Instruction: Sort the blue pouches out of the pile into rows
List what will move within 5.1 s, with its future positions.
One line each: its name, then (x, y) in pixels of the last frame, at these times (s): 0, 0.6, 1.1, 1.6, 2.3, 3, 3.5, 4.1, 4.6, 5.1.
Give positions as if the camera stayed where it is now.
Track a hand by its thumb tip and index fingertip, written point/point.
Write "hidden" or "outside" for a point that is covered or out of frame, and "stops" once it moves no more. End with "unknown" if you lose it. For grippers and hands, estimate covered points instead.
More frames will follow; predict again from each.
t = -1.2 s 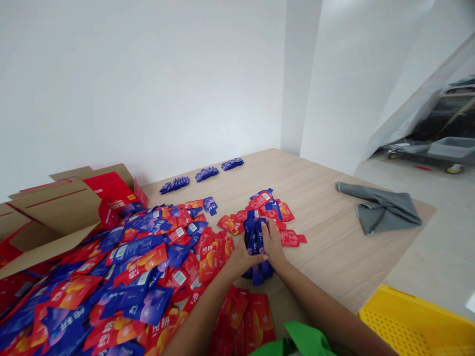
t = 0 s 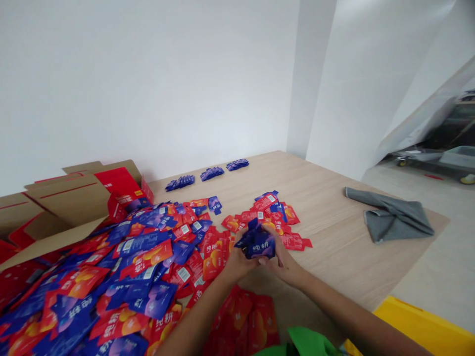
bunch of blue pouches: (256, 242) (256, 242) (257, 256) (260, 251) (258, 249) (259, 250) (259, 249) (257, 252) (261, 251) (261, 250)
left hand: (267, 259)/(254, 234) (255, 242)/(245, 230) (255, 246)/(250, 233) (266, 266)/(255, 234) (255, 266)/(252, 239) (265, 269)/(256, 237) (254, 265)/(255, 238) (250, 255)/(249, 232) (261, 265)/(254, 231) (271, 275)/(258, 236)
right hand: (262, 260)/(264, 229) (258, 249)/(256, 236) (252, 264)/(260, 231) (257, 259)/(263, 237) (257, 263)/(262, 231) (255, 261)/(264, 232) (256, 263)/(262, 234) (266, 272)/(260, 233) (258, 271)/(258, 233) (255, 264)/(261, 234)

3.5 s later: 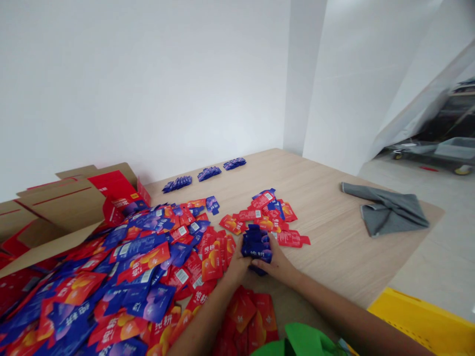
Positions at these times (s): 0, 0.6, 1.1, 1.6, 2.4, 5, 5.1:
bunch of blue pouches: (256, 247) (254, 250) (258, 249) (259, 248) (257, 246) (276, 164) (275, 159)
left hand: (252, 264)/(252, 236) (248, 254)/(247, 230) (259, 263)/(251, 229) (269, 273)/(255, 235) (269, 265)/(254, 233) unknown
right hand: (254, 262)/(260, 233) (264, 270)/(257, 231) (256, 270)/(255, 232) (253, 262)/(258, 232) (251, 259)/(256, 232) (273, 160)/(276, 163) (271, 156)/(275, 156)

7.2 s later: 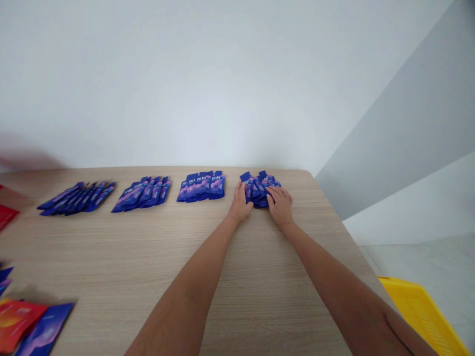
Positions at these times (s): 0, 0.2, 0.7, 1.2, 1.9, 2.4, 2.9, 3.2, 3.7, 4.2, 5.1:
left hand: (248, 202)/(246, 183) (246, 200)/(248, 184) (258, 207)/(250, 183) (253, 200)/(251, 180) (246, 198)/(248, 181) (249, 203)/(246, 180) (258, 202)/(246, 179) (258, 202)/(246, 179) (259, 201)/(245, 179) (259, 200)/(243, 180) (249, 199)/(245, 180)
right hand: (270, 195)/(265, 189) (270, 198)/(264, 193) (269, 205)/(267, 191) (271, 201)/(277, 185) (263, 183)/(263, 185) (274, 197)/(273, 191) (279, 201)/(276, 194) (272, 201)/(276, 194) (273, 201)/(275, 195) (282, 226)/(287, 206) (282, 233)/(284, 213)

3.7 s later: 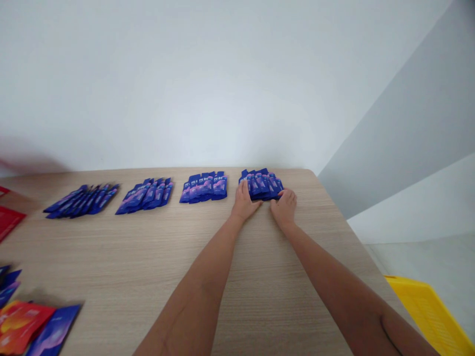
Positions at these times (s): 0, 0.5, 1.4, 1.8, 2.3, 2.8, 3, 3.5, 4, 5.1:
left hand: (262, 201)/(248, 179) (262, 200)/(246, 180) (252, 199)/(248, 180) (252, 197)/(256, 180) (262, 193)/(274, 181) (269, 196)/(283, 188) (272, 193)/(275, 179) (265, 186)/(268, 181) (262, 188)/(256, 177) (261, 197)/(256, 185)
right hand: (277, 201)/(279, 195) (286, 226)/(291, 205) (287, 232)/(288, 212) (286, 233)/(287, 213) (285, 232)/(286, 213) stops

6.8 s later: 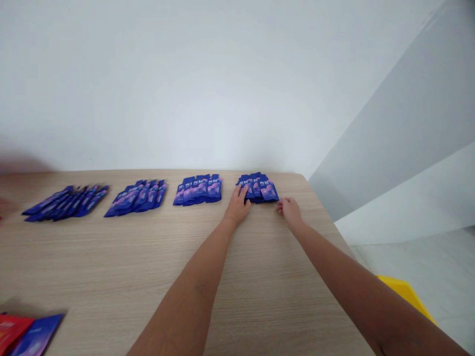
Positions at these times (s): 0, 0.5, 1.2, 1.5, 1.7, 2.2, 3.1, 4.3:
left hand: (248, 200)/(249, 186) (245, 201)/(246, 186) (241, 290)/(251, 267) outside unknown
right hand: (281, 200)/(279, 200) (290, 264)/(291, 246) (288, 315)/(286, 283) outside outside unknown

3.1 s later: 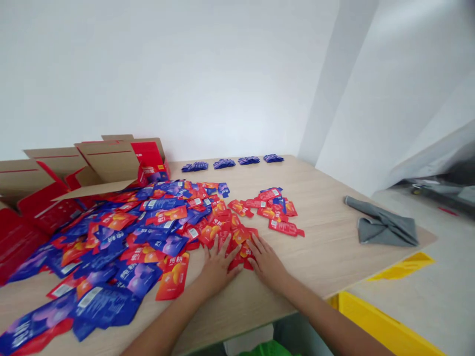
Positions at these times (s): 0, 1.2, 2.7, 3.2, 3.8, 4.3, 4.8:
bunch of red pouches: (236, 247) (233, 233) (226, 211) stops
small heap of red and blue pouches: (272, 203) hidden (234, 195) stops
red pouch: (285, 227) (285, 227) (258, 204) (249, 207) stops
blue pouch: hidden hidden (246, 231) (229, 238) (235, 229) (246, 238) (253, 243)
left hand: (239, 266)/(241, 246) (231, 223)/(231, 211) (242, 229)/(244, 216) (228, 225)/(226, 224) (241, 232)/(242, 237) (253, 254)/(249, 255) (239, 231)/(241, 239)

